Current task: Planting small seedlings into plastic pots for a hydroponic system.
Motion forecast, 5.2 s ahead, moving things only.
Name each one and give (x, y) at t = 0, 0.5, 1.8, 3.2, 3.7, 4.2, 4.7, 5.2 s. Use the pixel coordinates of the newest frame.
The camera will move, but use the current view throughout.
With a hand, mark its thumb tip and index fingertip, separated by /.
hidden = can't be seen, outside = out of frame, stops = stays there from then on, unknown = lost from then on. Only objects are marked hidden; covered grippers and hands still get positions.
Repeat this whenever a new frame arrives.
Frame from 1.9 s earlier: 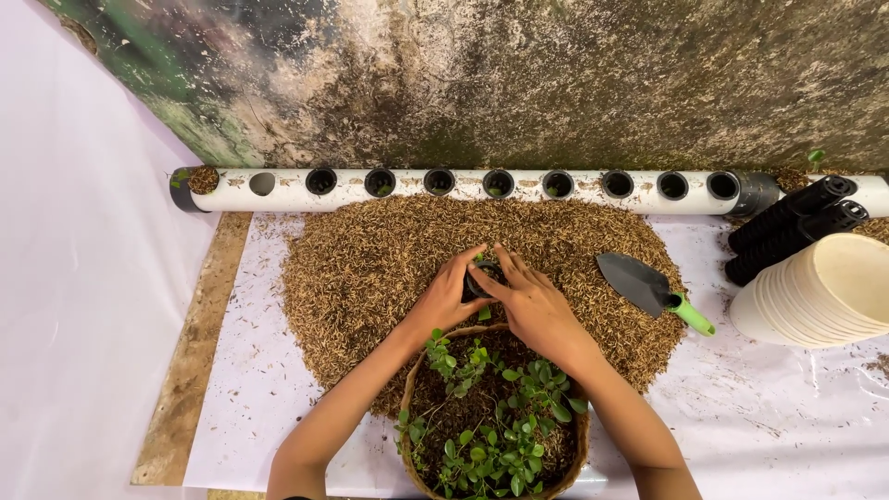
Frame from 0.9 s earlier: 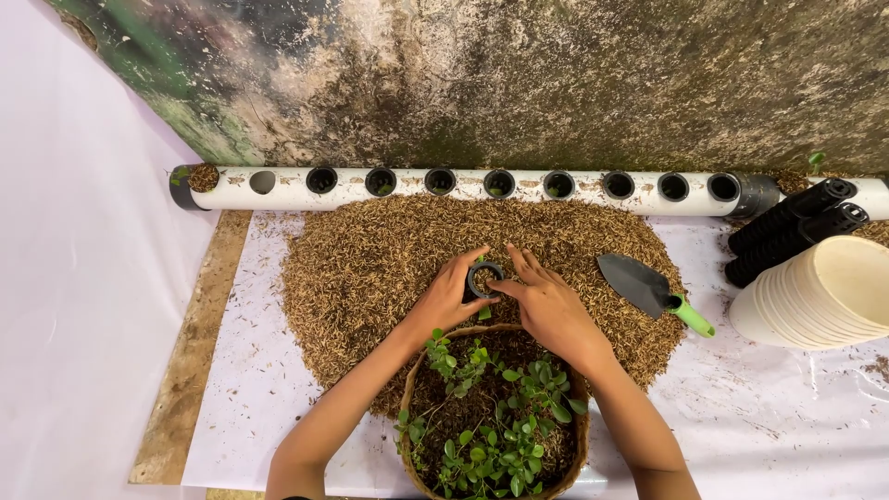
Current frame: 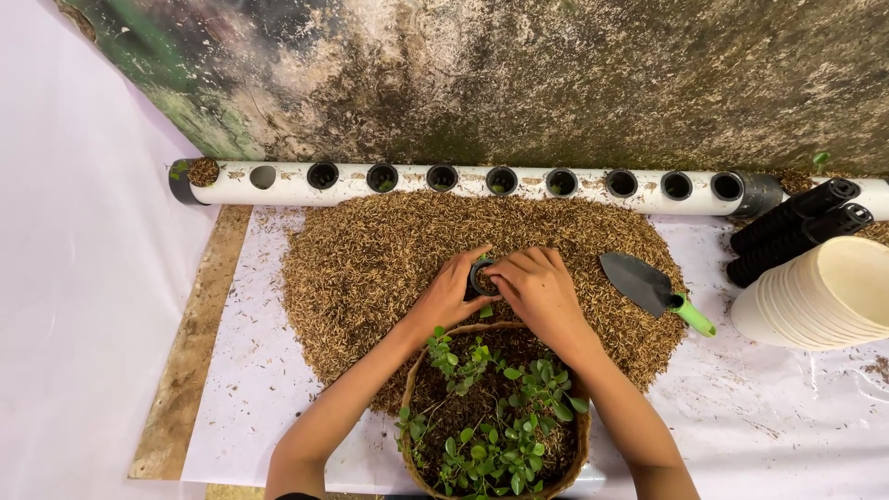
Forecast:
right hand: (495, 278)/(491, 275) (488, 284)/(490, 286) (502, 278)/(495, 276) (525, 272)/(510, 267) (527, 295)/(524, 294) (503, 269)/(487, 265) (516, 281)/(493, 281) (515, 281)/(490, 277)

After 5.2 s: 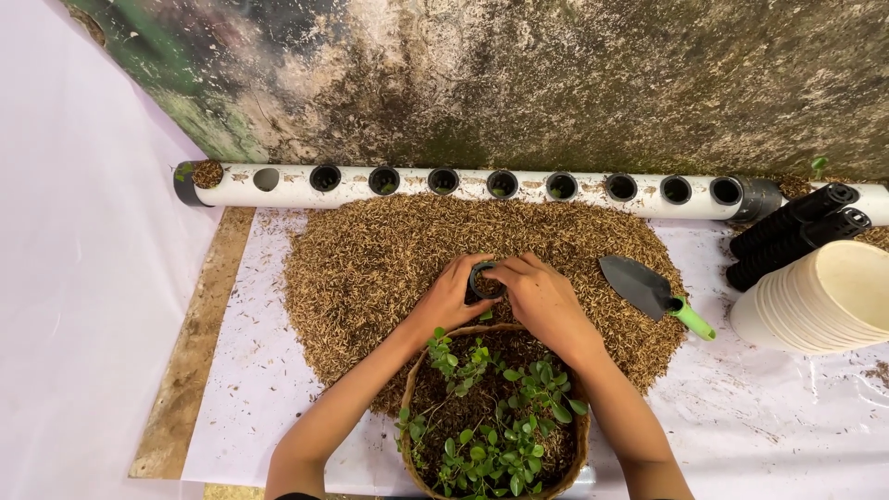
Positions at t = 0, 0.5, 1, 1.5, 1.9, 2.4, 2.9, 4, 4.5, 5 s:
small green seedling: hidden hidden hidden hidden hidden (442, 387) (488, 243) (490, 257) (485, 267) (487, 266)
left hand: (493, 302)/(493, 257) (494, 301)/(492, 259) (490, 301)/(490, 258) (497, 304)/(490, 256) (497, 305)/(490, 257) (493, 305)/(492, 263) (493, 303)/(490, 264) (482, 290)/(491, 263) (478, 282)/(482, 276) (475, 282)/(475, 281)
right hand: (515, 283)/(491, 279) (510, 288)/(491, 284) (503, 298)/(500, 294) (482, 408)/(457, 413) (472, 407)/(451, 412) (462, 386)/(450, 386) (497, 273)/(494, 264) (493, 283)/(493, 279) (495, 282)/(496, 278) (518, 277)/(501, 270)

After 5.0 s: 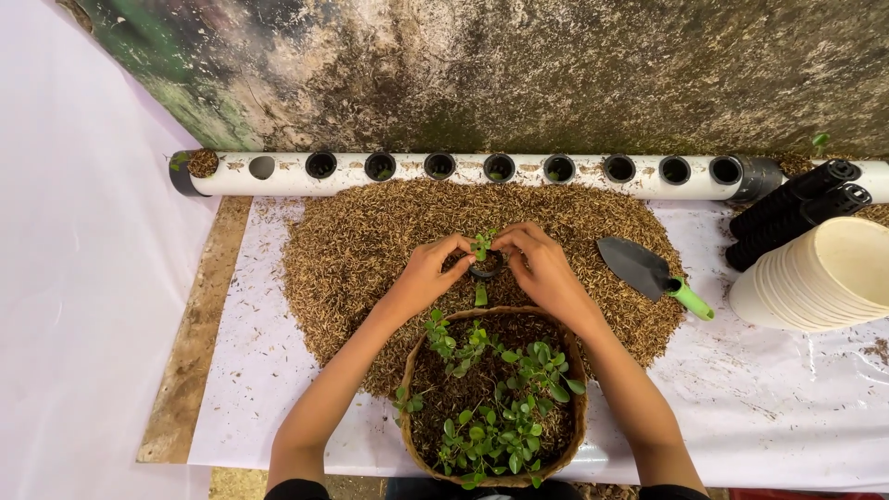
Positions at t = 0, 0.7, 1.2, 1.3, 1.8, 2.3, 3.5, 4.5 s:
small green seedling: (482, 246) (486, 256) (489, 262) (489, 262) (495, 267) (487, 265) (493, 257) (488, 253)
right hand: (513, 257)/(496, 250) (510, 278)/(492, 269) (508, 285)/(497, 278) (509, 282)/(499, 277) (507, 282)/(506, 285) (509, 274)/(494, 271) (524, 299)/(509, 276) (510, 257)/(497, 236)

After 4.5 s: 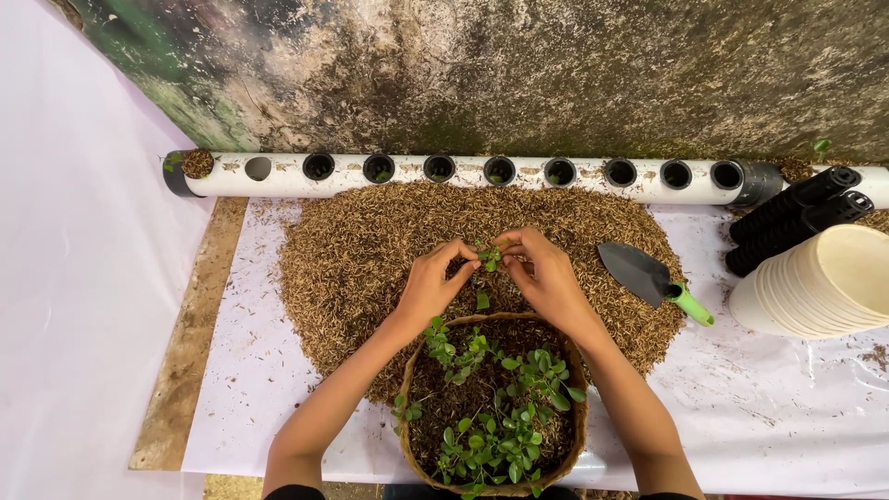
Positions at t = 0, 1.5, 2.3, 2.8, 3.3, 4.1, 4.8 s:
right hand: (512, 263)/(499, 242) (520, 286)/(506, 267) (489, 281)/(488, 260) (499, 271)/(492, 246) (490, 275)/(485, 260) (494, 264)/(490, 259) (492, 272)/(487, 260)

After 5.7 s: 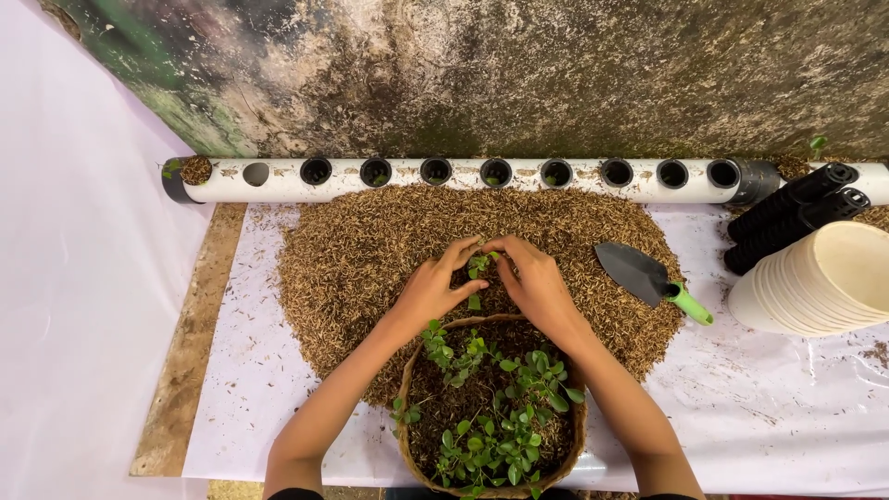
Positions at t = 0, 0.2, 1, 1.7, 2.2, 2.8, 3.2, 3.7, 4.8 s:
small green seedling: (479, 264) (472, 262) (476, 245) (464, 251) (462, 258) (464, 264) stops
left hand: (487, 290)/(481, 239) (476, 286)/(473, 244) (471, 279)/(476, 252) (477, 293)/(477, 250) (480, 276)/(480, 252) (464, 269)/(475, 256) (463, 274)/(470, 263) (468, 273)/(478, 259) (461, 273)/(464, 264)

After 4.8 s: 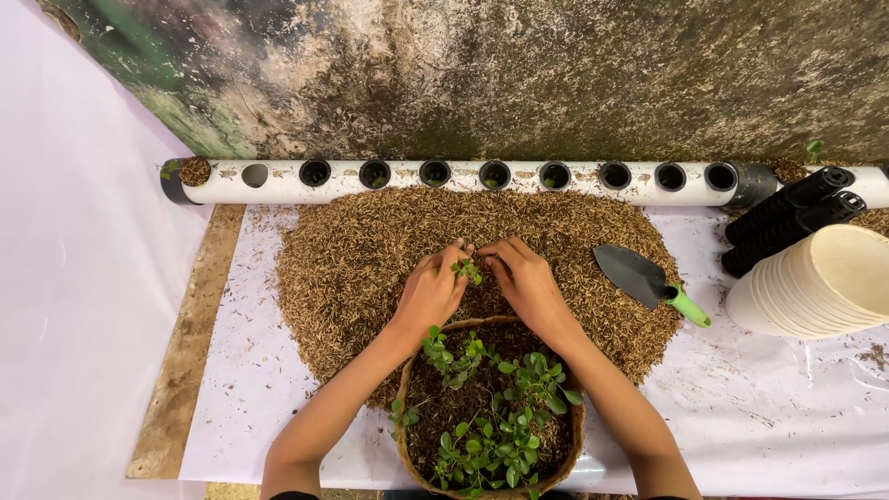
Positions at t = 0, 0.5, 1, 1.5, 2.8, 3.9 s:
right hand: (493, 262)/(480, 254) (508, 269)/(500, 250) (519, 309)/(518, 281) (506, 262)/(494, 245) (493, 265)/(481, 249) (499, 301)/(509, 259)

